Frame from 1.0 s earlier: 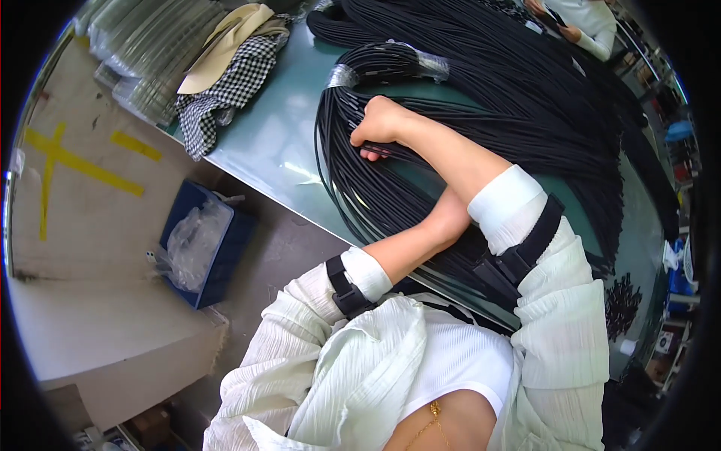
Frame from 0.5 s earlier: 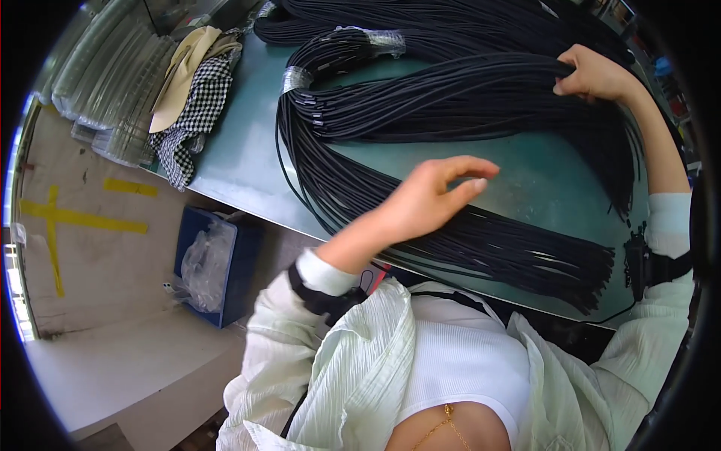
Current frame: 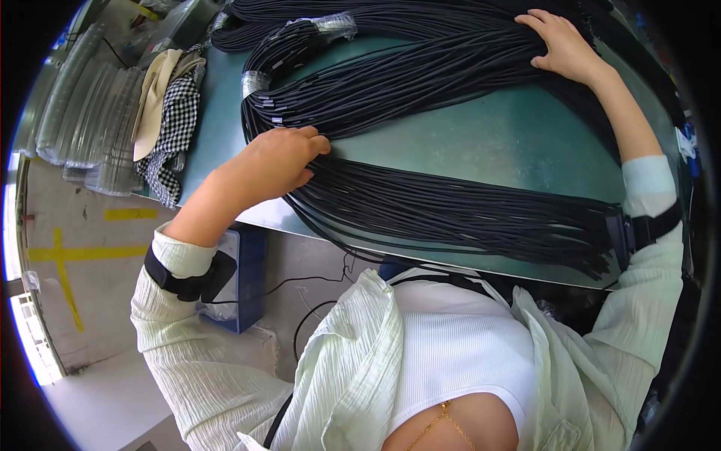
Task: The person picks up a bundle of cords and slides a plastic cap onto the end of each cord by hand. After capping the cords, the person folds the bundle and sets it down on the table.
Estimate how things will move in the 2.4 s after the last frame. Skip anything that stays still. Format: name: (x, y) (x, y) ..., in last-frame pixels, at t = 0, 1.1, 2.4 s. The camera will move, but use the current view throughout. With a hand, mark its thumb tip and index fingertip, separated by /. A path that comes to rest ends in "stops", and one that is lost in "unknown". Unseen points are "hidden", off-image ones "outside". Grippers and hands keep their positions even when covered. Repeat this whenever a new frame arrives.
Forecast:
bundle of black cords: (310, 130) (500, 203) (584, 184)
small black plastic cap: hidden (639, 236) (624, 193)
left hand: (305, 171)/(323, 148) (576, 192)/(581, 176) (621, 182)/(614, 184)
right hand: (543, 48)/(527, 18) (641, 243)/(643, 237) (629, 198)/(627, 194)

